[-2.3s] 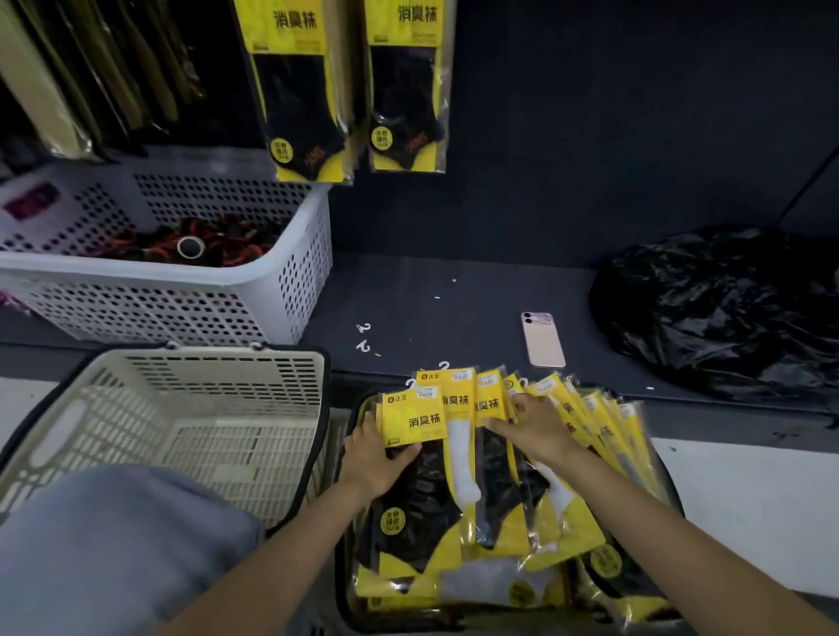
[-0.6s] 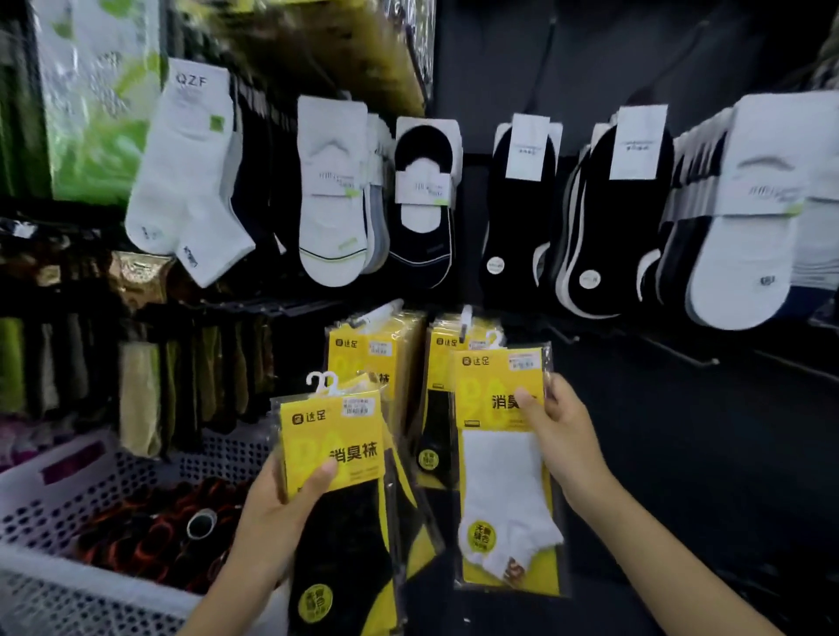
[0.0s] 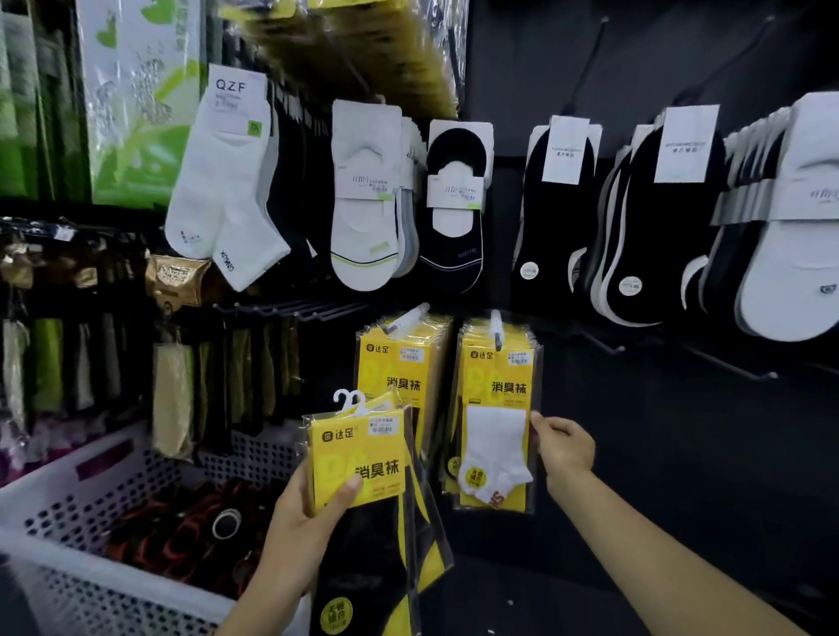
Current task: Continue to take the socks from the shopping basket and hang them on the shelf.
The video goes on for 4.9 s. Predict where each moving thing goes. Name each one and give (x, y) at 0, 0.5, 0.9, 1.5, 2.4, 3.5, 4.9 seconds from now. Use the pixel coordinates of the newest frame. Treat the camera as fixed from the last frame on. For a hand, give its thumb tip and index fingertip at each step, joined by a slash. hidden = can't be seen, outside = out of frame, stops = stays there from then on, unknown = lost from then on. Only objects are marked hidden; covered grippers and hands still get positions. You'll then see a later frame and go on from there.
yellow pack of black socks: (362, 525) (413, 564) (377, 534) (351, 518) (372, 528) (454, 533) (502, 558)
yellow pack of black socks with blue logo: (425, 505) (493, 561) (511, 498) (486, 432) (470, 418) hidden hidden
yellow pack of black socks with olive logo: hidden hidden (431, 536) (399, 519) (517, 500) (506, 405) (506, 405)
left hand: (359, 477)/(349, 446) (417, 515)/(414, 481) (372, 480)/(374, 453) (338, 467)/(343, 446) (357, 474)/(364, 457) (454, 473)/(449, 454) (511, 457)/(526, 440)
right hand: (529, 412)/(534, 422) (482, 451)/(451, 453) (537, 413)/(523, 409) (519, 389)/(525, 394) (548, 415)/(537, 407) (485, 448)/(471, 446) (555, 406)/(554, 426)

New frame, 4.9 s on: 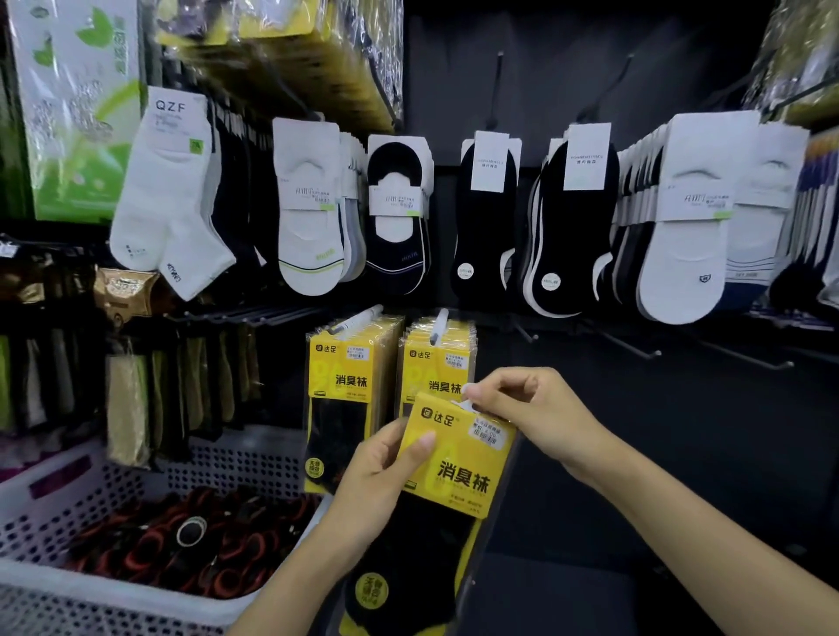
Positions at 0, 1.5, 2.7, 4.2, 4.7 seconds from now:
yellow pack of black socks: (426, 522) (444, 414) stops
yellow pack of black socks with red logo: hidden outside outside (373, 439) (415, 465)
yellow pack of black socks: hidden hidden outside (546, 456) (525, 402)
yellow pack of white socks with orange logo: hidden hidden outside (443, 443) (486, 464)
left hand: (431, 434)/(447, 419) outside/(432, 619) outside (368, 415)/(362, 403) (416, 433)/(406, 418)
right hand: (464, 387)/(465, 404) outside/(571, 623) outside (552, 374)/(543, 380) (547, 402)/(537, 405)

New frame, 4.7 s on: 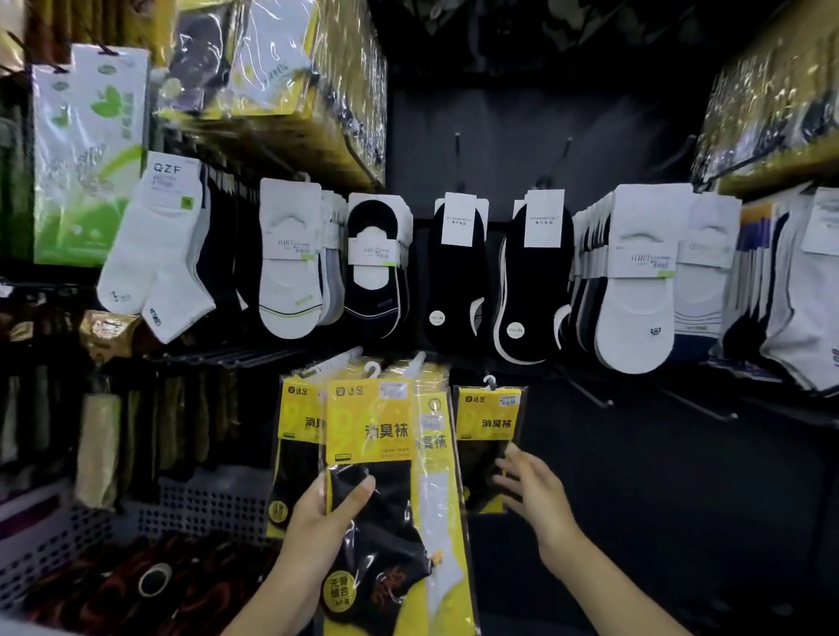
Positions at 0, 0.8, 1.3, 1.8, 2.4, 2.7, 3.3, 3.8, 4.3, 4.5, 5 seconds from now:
yellow pack of black socks with red logo: (374, 511) (379, 514) (408, 524) (517, 531) (489, 476) (485, 466) stops
yellow pack of white socks with orange logo: (442, 511) (501, 505) (489, 458) hidden hidden hidden hidden hidden hidden hidden hidden
yellow pack of grey socks: hidden hidden hidden hidden hidden hidden outside outside outside outside (347, 525)
yellow pack of grey socks: hidden hidden hidden hidden hidden hidden hidden hidden outside outside (530, 513)
yellow pack of black socks: hidden hidden hidden hidden hidden hidden hidden hidden outside outside (410, 513)
left hand: (373, 479)/(367, 463) (370, 483)/(369, 482) (405, 486)/(401, 476) (488, 492)/(468, 460) (476, 481)/(447, 456) (492, 610)/(469, 576) outside outside outside outside (335, 490)/(340, 480)
right hand: (508, 448)/(501, 451) (521, 440)/(509, 440) (525, 473)/(520, 475) (538, 468)/(532, 461) (510, 456)/(508, 461) (547, 594)/(546, 581) outside outside outside outside (539, 421)/(532, 422)

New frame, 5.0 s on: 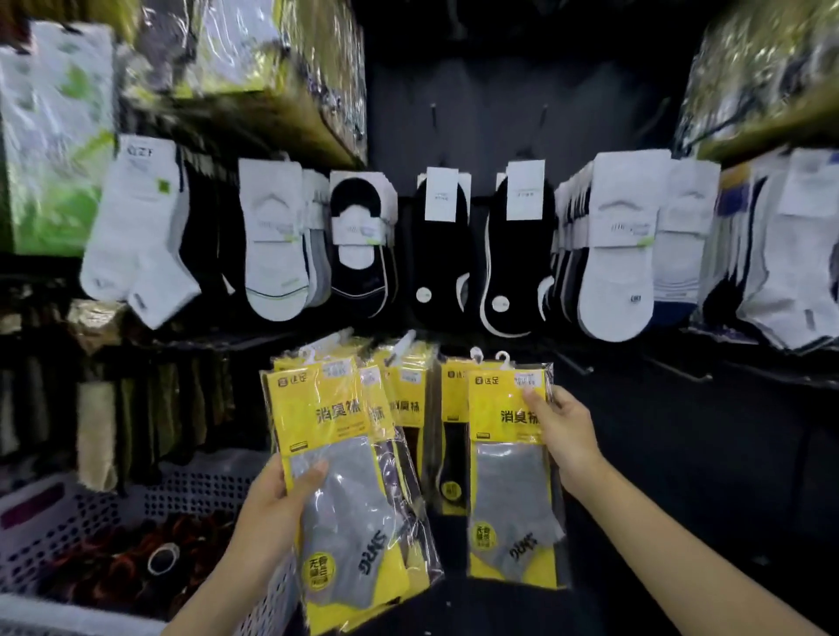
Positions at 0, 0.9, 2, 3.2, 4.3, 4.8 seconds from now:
yellow pack of grey socks: (338, 492) (403, 488) (368, 475) (479, 448) (472, 403) (472, 403)
yellow pack of grey socks: (514, 475) (485, 433) hidden hidden hidden hidden
yellow pack of black socks: (399, 479) (459, 489) (477, 439) hidden hidden hidden
left hand: (325, 460)/(329, 450) (392, 469)/(392, 446) (358, 461)/(356, 454) (469, 445)/(440, 417) outside outside
right hand: (522, 388)/(516, 390) (474, 413)/(455, 425) (516, 428)/(526, 435) (492, 414)/(489, 437) outside outside

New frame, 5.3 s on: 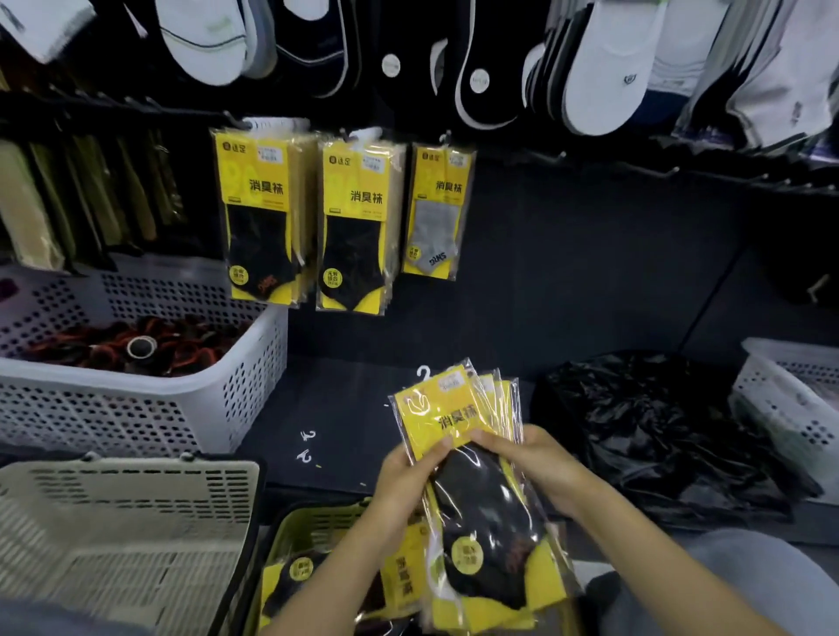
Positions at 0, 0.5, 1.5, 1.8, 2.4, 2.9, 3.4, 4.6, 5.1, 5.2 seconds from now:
yellow pack of black socks with red logo: (475, 496) (355, 318) (352, 260) (391, 268) (349, 261) (355, 262) (431, 286) (443, 224) (435, 215) (435, 215)
yellow pack of white socks with green logo: (516, 459) (443, 313) (437, 235) (444, 170) hidden hidden hidden hidden hidden hidden
yellow pack of plain white socks: (498, 452) (388, 280) (392, 229) (434, 248) (447, 249) (440, 239) (452, 171) hidden hidden hidden
left hand: (454, 441)/(452, 441) (341, 279)/(337, 270) (333, 214)/(324, 205) (377, 231)/(373, 221) (332, 214)/(329, 202) (342, 220)/(340, 210) (429, 235)/(425, 220) (438, 211)/(409, 192) (429, 360)/(412, 342) (436, 427)/(425, 411)
right hand: (471, 432)/(465, 436) (466, 267)/(448, 274) (478, 229)/(480, 236) (436, 208)/(417, 215) (468, 182)/(461, 181) (472, 218)/(473, 227) (452, 240)/(446, 241) (462, 224)/(453, 250) (475, 354)/(478, 352) (492, 409)/(494, 406)

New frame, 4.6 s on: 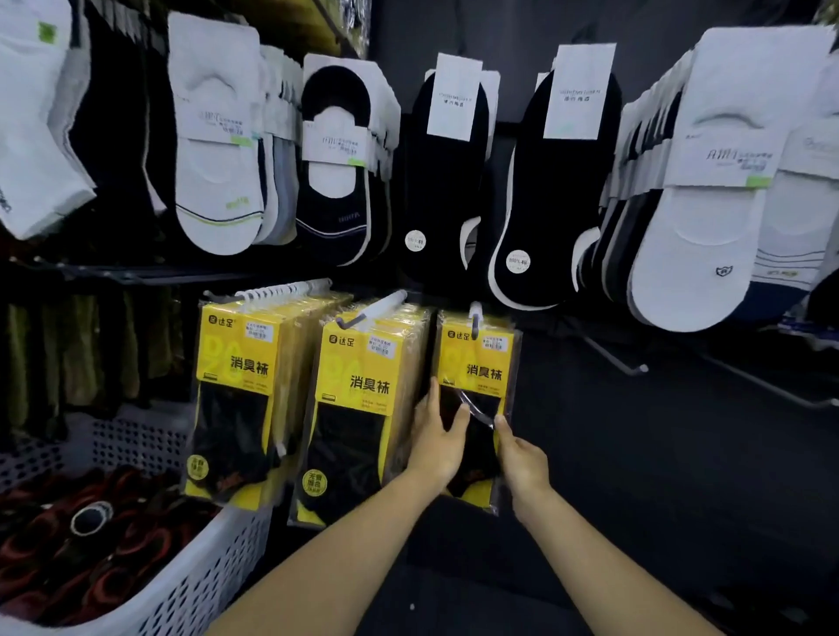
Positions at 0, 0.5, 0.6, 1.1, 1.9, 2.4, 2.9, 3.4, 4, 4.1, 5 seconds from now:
yellow pack of black socks with red logo: (472, 409) (462, 394) (462, 394) (462, 394) (462, 394) (462, 394) hidden hidden hidden hidden hidden
yellow pack of grey socks: hidden hidden outside outside outside outside (480, 508) (464, 457) (471, 390) (471, 390) hidden
yellow pack of black socks: hidden hidden hidden hidden hidden outside (290, 533) (312, 517) (399, 609) (400, 607) (465, 454)
bunch of yellow sock packs: hidden hidden hidden hidden outside outside (198, 547) (216, 534) (315, 564) (313, 564) (297, 541)
left hand: (465, 399)/(431, 369) outside/(417, 596) outside outside outside outside (243, 437)/(245, 435) (257, 416)/(250, 418) (385, 508)/(367, 475) (368, 492)/(362, 473) (290, 425)/(287, 432)
right hand: (496, 414)/(484, 446) outside/(518, 626) outside outside outside outside (522, 409)/(505, 410) (500, 416)/(498, 434) (440, 489)/(437, 475) (447, 486)/(441, 471) (496, 399)/(493, 411)

